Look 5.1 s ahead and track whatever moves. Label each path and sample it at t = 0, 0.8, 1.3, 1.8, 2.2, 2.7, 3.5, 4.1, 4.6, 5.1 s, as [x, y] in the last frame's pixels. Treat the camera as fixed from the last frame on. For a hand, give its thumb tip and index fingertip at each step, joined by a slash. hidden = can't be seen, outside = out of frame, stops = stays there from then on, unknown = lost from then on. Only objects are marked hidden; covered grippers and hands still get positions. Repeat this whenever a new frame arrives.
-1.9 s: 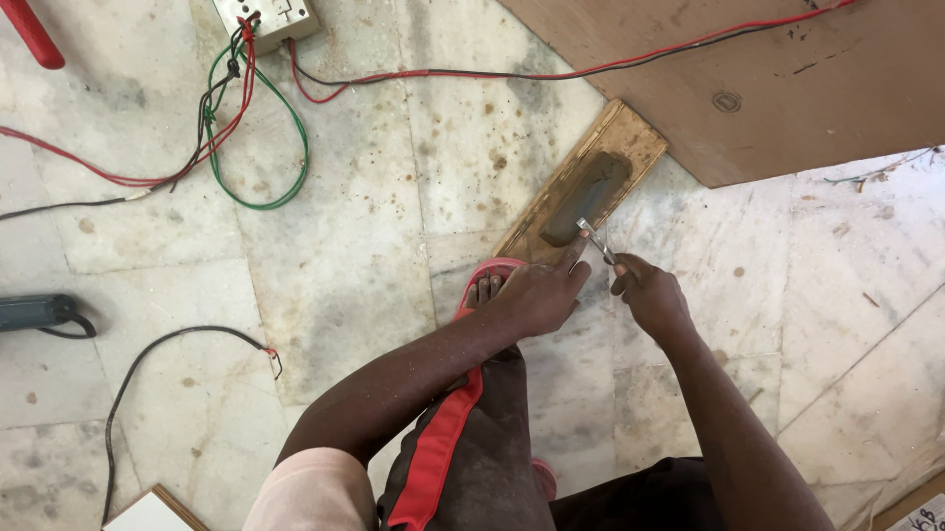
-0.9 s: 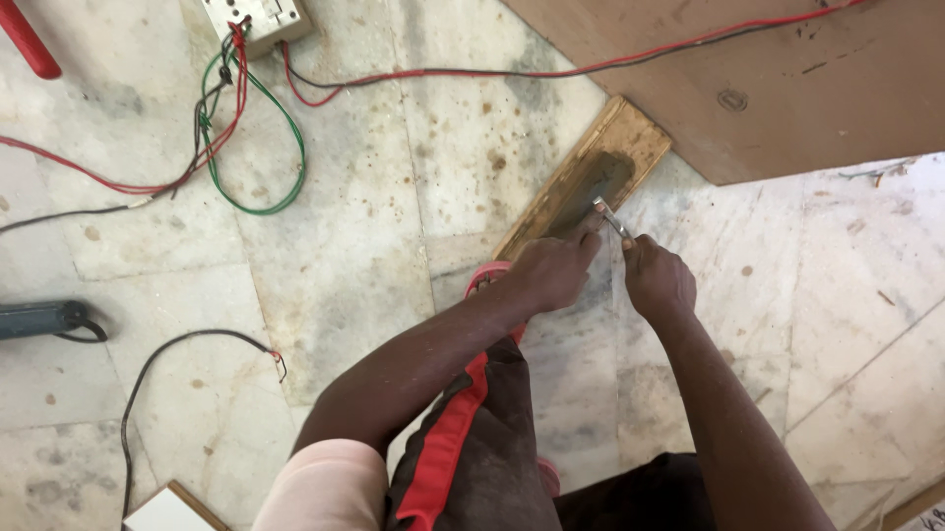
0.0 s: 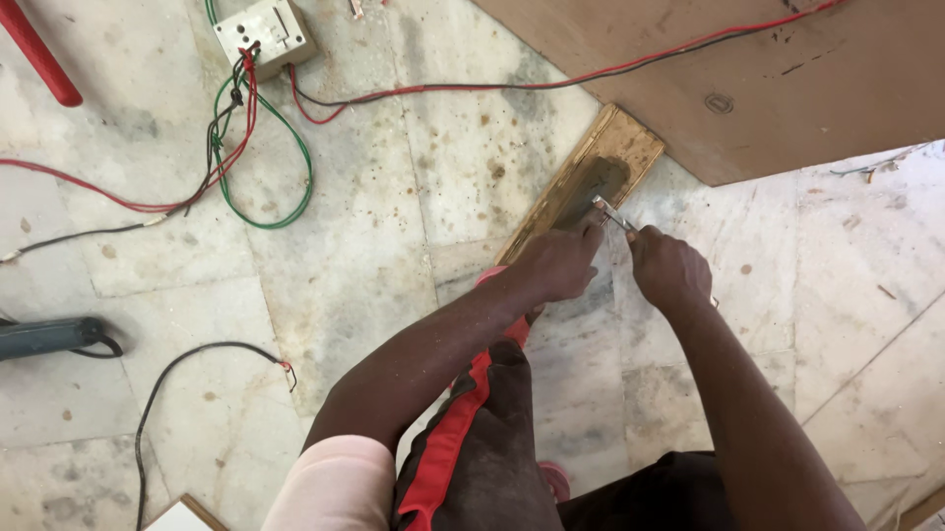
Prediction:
chisel with green and yellowish handle: [642, 242] [638, 253] [640, 248] [632, 268] [635, 262] [632, 261] [635, 260] [639, 252] [640, 251] [647, 245]
left hand: [589, 278]/[586, 238] [585, 289]/[581, 248] [591, 293]/[586, 245] [585, 301]/[585, 244] [586, 302]/[581, 257] [583, 313]/[577, 270] [575, 301]/[576, 265] [578, 298]/[579, 252] [583, 299]/[581, 252] [589, 291]/[590, 243]

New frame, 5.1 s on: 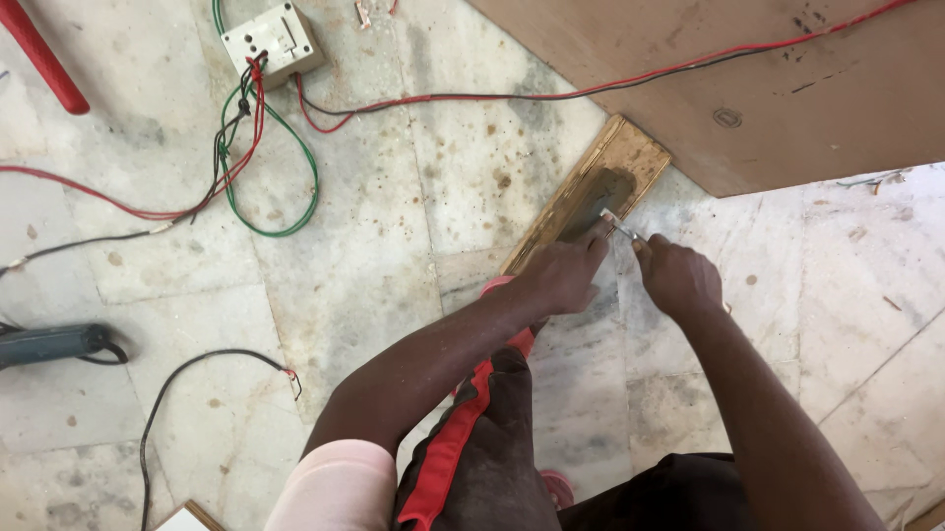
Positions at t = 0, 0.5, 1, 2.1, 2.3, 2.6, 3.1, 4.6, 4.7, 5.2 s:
chisel with green and yellowish handle: [650, 251] [653, 244] [656, 238] [646, 291] [660, 283] [657, 289] [662, 283] [644, 296] [645, 303] [643, 276]
left hand: [591, 296]/[593, 248] [595, 295]/[594, 246] [601, 285]/[604, 234] [590, 323]/[603, 259] [592, 317]/[605, 255] [593, 316]/[604, 255] [600, 305]/[611, 245] [581, 321]/[590, 260] [578, 329]/[590, 271] [592, 314]/[607, 251]
right hand: [636, 245]/[652, 257] [639, 241]/[653, 252] [642, 236]/[657, 252] [629, 276]/[627, 264] [639, 271]/[634, 259] [638, 285]/[633, 247] [640, 280]/[637, 244] [625, 291]/[616, 265] [628, 292]/[615, 272] [627, 261]/[628, 260]

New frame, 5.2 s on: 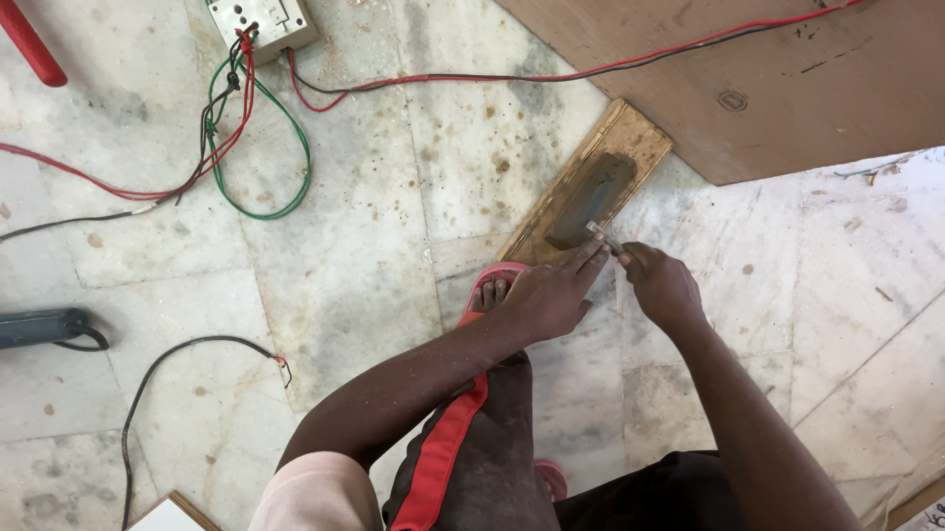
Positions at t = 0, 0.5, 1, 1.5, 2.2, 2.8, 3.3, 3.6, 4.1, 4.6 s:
chisel with green and yellowish handle: [638, 270] [650, 264] [650, 266] [655, 254] [653, 255] [642, 267] [673, 275] [666, 276] [662, 279] [658, 278]
left hand: [586, 307]/[602, 244] [589, 296]/[605, 228] [584, 295]/[601, 233] [595, 291]/[606, 220] [593, 288]/[610, 218] [586, 309]/[595, 257] [591, 311]/[599, 240] [592, 309]/[602, 237] [595, 302]/[611, 228] [585, 301]/[609, 226]
right hand: [622, 254]/[623, 253] [628, 245]/[630, 239] [628, 249]/[629, 245] [632, 239]/[632, 240] [631, 237]/[634, 241] [622, 257]/[629, 241] [630, 262]/[629, 242] [625, 269]/[625, 234] [624, 270]/[628, 233] [621, 263]/[626, 227]

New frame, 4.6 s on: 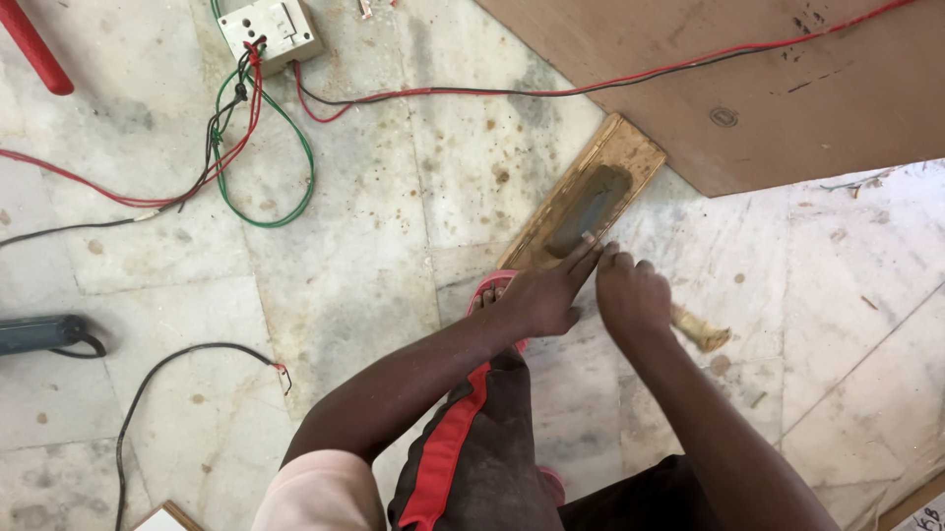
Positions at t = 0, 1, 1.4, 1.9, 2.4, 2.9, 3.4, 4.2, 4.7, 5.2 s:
chisel with green and yellowish handle: [651, 289] [619, 295] [658, 333] [671, 338] [666, 337] [683, 363] [683, 367] [668, 335] stops
left hand: [580, 312]/[602, 239] [565, 305]/[561, 290] [620, 274]/[623, 267] [661, 285]/[647, 269] [648, 277]/[646, 241] [530, 241]/[513, 216] [500, 234]/[496, 229] [659, 272]/[657, 278] [638, 263]/[643, 272] [667, 280]/[658, 241]
right hand: [615, 275]/[618, 240] [615, 288]/[610, 287] [660, 304]/[628, 317] [673, 309]/[641, 312] [677, 308]/[646, 314] [695, 330]/[657, 329] [696, 330]/[658, 329] [666, 323]/[643, 311] [673, 316]/[652, 300] [663, 320]/[645, 303]

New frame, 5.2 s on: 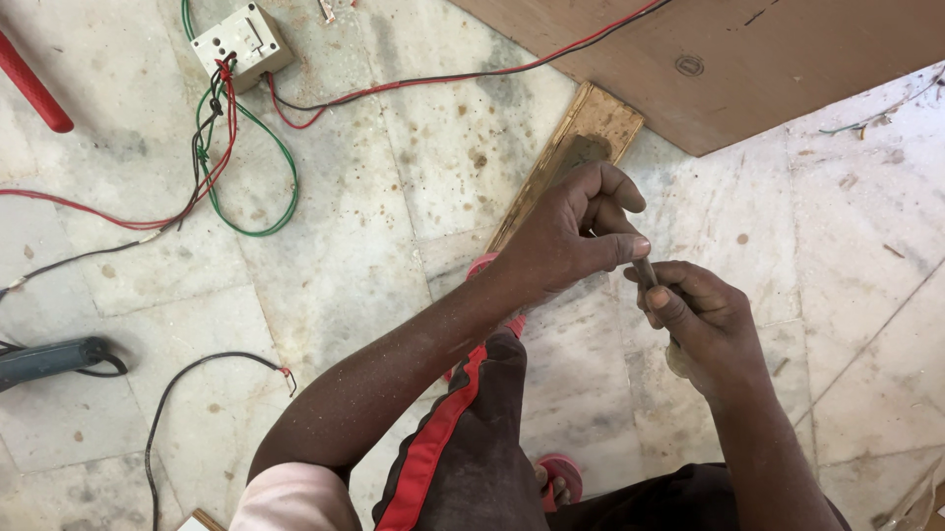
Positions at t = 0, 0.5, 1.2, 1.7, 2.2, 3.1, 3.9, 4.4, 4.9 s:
chisel with green and yellowish handle: [659, 308] [659, 310] [672, 305] [660, 310] [654, 312] [655, 311] [600, 286] [602, 261] [639, 235]
left hand: [643, 246]/[634, 206] [623, 206]/[632, 224] [625, 240]/[614, 251] [629, 257]/[628, 253] [621, 213]/[621, 258] [527, 175]/[633, 203] [514, 187]/[604, 165] [507, 161]/[600, 148] [566, 202]/[614, 186]
right hand: [651, 292]/[635, 276] [652, 294]/[634, 278] [671, 288]/[647, 272] [659, 293]/[635, 278] [651, 297]/[626, 286] [655, 289]/[629, 282] [556, 264]/[562, 253] [553, 246]/[566, 234] [605, 216]/[624, 222]

